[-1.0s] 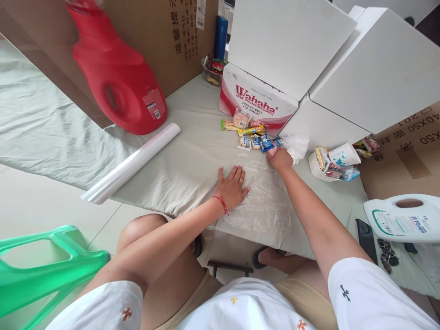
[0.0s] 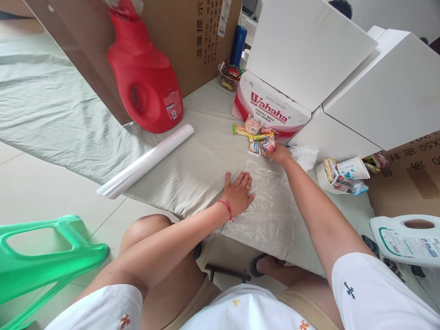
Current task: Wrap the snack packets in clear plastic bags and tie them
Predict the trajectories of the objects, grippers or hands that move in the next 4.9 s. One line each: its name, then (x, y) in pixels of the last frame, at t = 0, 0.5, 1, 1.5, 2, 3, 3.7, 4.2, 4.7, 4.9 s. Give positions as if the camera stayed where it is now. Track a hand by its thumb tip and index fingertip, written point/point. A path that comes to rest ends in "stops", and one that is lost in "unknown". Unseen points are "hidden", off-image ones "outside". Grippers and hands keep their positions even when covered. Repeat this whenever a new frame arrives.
pink snack packet: (270, 146) (285, 177) (276, 193) (268, 190) (272, 192) (264, 197) (263, 200) (266, 195) (265, 198) (263, 197)
blue snack packet: (265, 147) (273, 174) (262, 191) (253, 191) (268, 201) (264, 189) (268, 193) (270, 189) stops
right hand: (265, 154)/(271, 149) (279, 185)/(282, 182) (272, 200)/(269, 189) (265, 199)/(260, 186) (277, 179)/(274, 170) (266, 202)/(258, 198) (260, 215)/(250, 205) (265, 209)/(253, 202) (264, 208)/(254, 196) (262, 207)/(253, 196)

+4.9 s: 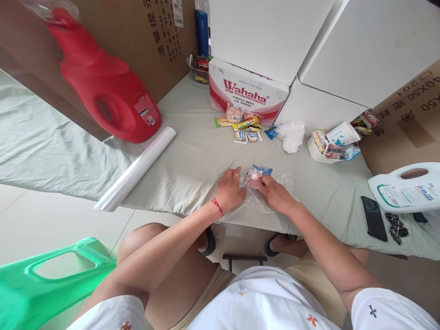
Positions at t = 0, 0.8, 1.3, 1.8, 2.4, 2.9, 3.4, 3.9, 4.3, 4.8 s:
clear plastic bag: (257, 196) (256, 195) (257, 195) (260, 200) (258, 192) (259, 193) (258, 192) (259, 194) (259, 188) (262, 180)
left hand: (242, 189)/(241, 169) (240, 187)/(243, 166) (227, 164)/(228, 171) (253, 183)/(260, 183) (239, 176)/(237, 163) (230, 183)/(242, 180) (231, 192)/(243, 191) (243, 195)/(242, 199) (245, 185)/(246, 190) (244, 170)/(242, 177)
right hand: (257, 190)/(247, 182) (261, 190)/(247, 180) (258, 191)/(246, 182) (256, 190)/(245, 184) (260, 192)/(246, 186) (259, 191)/(247, 186) (260, 192)/(246, 187) (258, 192)/(246, 186) (257, 192)/(247, 187) (268, 192)/(256, 177)

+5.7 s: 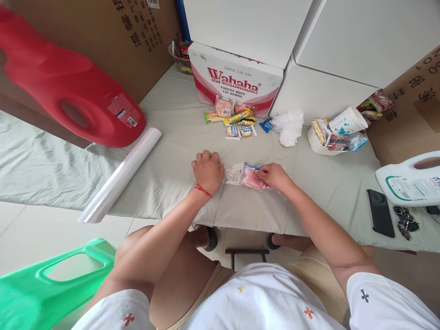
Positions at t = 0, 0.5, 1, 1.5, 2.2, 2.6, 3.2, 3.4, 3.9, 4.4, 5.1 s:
clear plastic bag: (250, 176) (260, 178) (263, 177) (263, 175) (262, 174) (262, 176) (254, 177) (253, 177) (251, 177) (256, 179) (251, 175)
left hand: (220, 163)/(220, 164) (253, 180)/(260, 169) (253, 179)/(260, 172) (254, 174)/(256, 175) (255, 174)/(260, 170) (257, 175)/(257, 165) (249, 180)/(239, 167) (238, 182)/(231, 180) (244, 169)/(246, 176) (255, 175)/(259, 173) (252, 177)/(253, 179)
right hand: (256, 174)/(260, 181) (258, 170)/(264, 176) (283, 182)/(282, 186) (280, 166)/(283, 174) (281, 162)/(282, 166) (274, 164)/(278, 165) (276, 162)/(275, 165) (274, 161)/(274, 165) (259, 169)/(259, 174) (260, 170)/(259, 173) (251, 170)/(250, 170)

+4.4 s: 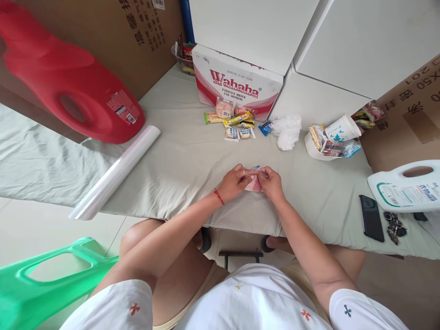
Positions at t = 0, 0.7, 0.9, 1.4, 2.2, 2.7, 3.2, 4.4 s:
clear plastic bag: (254, 181) (248, 177) (249, 175) (252, 177) (245, 173) (249, 183) (247, 189) (332, 133)
pink snack packet: (254, 185) (255, 183) (256, 182) (257, 181) (256, 184) (255, 186) (252, 194) (328, 137)
blue snack packet: (256, 170) (253, 168) (252, 168) (251, 169) (247, 165) (245, 185) (243, 190) (337, 128)
left hand: (252, 177)/(257, 175) (249, 179)/(250, 181) (245, 181)/(247, 174) (245, 169)/(242, 169) (241, 165)/(241, 168) (251, 177)/(250, 176) (246, 181)/(246, 180) (239, 180)/(242, 181)
right hand: (257, 173)/(257, 175) (249, 172)/(247, 172) (244, 178)/(241, 172) (236, 197)/(238, 182) (248, 185)/(240, 173) (257, 176)/(251, 171) (256, 185)/(253, 180) (332, 146)/(331, 149)

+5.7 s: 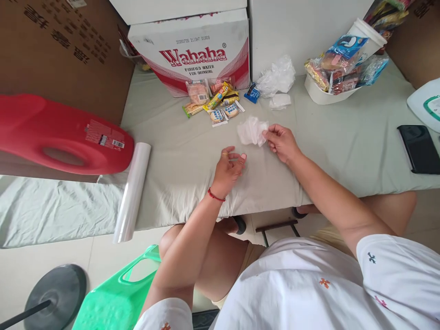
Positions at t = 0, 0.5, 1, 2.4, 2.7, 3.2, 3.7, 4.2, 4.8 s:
folded clear plastic bag: (252, 132) (241, 145) (244, 143) (253, 148) (252, 149) (248, 143) (247, 137) (253, 150) (258, 128)
small crumpled clear plastic bag: (261, 132) (267, 122) (288, 80) (279, 78) stops
left hand: (244, 154)/(237, 148) (242, 148)/(236, 144) (244, 148)/(236, 142) (256, 149)/(249, 152) (252, 148)/(244, 147) (243, 140)/(237, 146) (235, 135)/(228, 141) (251, 144)/(243, 145) (237, 137)/(229, 146)
right hand: (260, 130)/(267, 135) (272, 123)/(278, 131) (296, 75)/(296, 86) (266, 133)/(258, 140) (257, 148)/(256, 147) (258, 141)/(261, 143) (266, 134)/(268, 133) (255, 148)/(255, 146) (267, 136)/(265, 137)

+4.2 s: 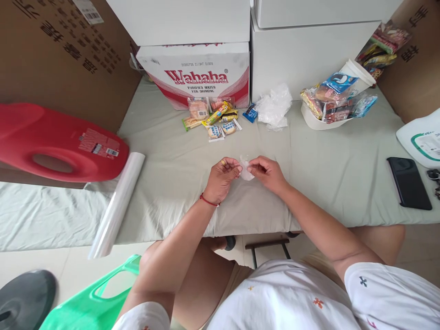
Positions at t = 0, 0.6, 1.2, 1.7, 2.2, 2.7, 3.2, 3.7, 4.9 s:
folded clear plastic bag: (246, 171) (253, 150) (248, 160) (242, 161) (241, 161) (243, 158) (240, 162) (241, 168) (248, 176)
left hand: (244, 167)/(236, 165) (231, 157)/(223, 164) (241, 164)/(236, 166) (227, 164)/(226, 168) (223, 162)/(225, 168) (223, 160)/(226, 169) (218, 161)/(221, 165) (218, 163)/(222, 170) (244, 181)/(236, 183)
right hand: (248, 169)/(249, 166) (261, 159)/(259, 160) (260, 156)/(263, 147) (254, 161)/(253, 165) (257, 158)/(256, 162) (261, 153)/(262, 161) (269, 148)/(266, 150) (262, 157)/(261, 156) (246, 174)/(248, 169)

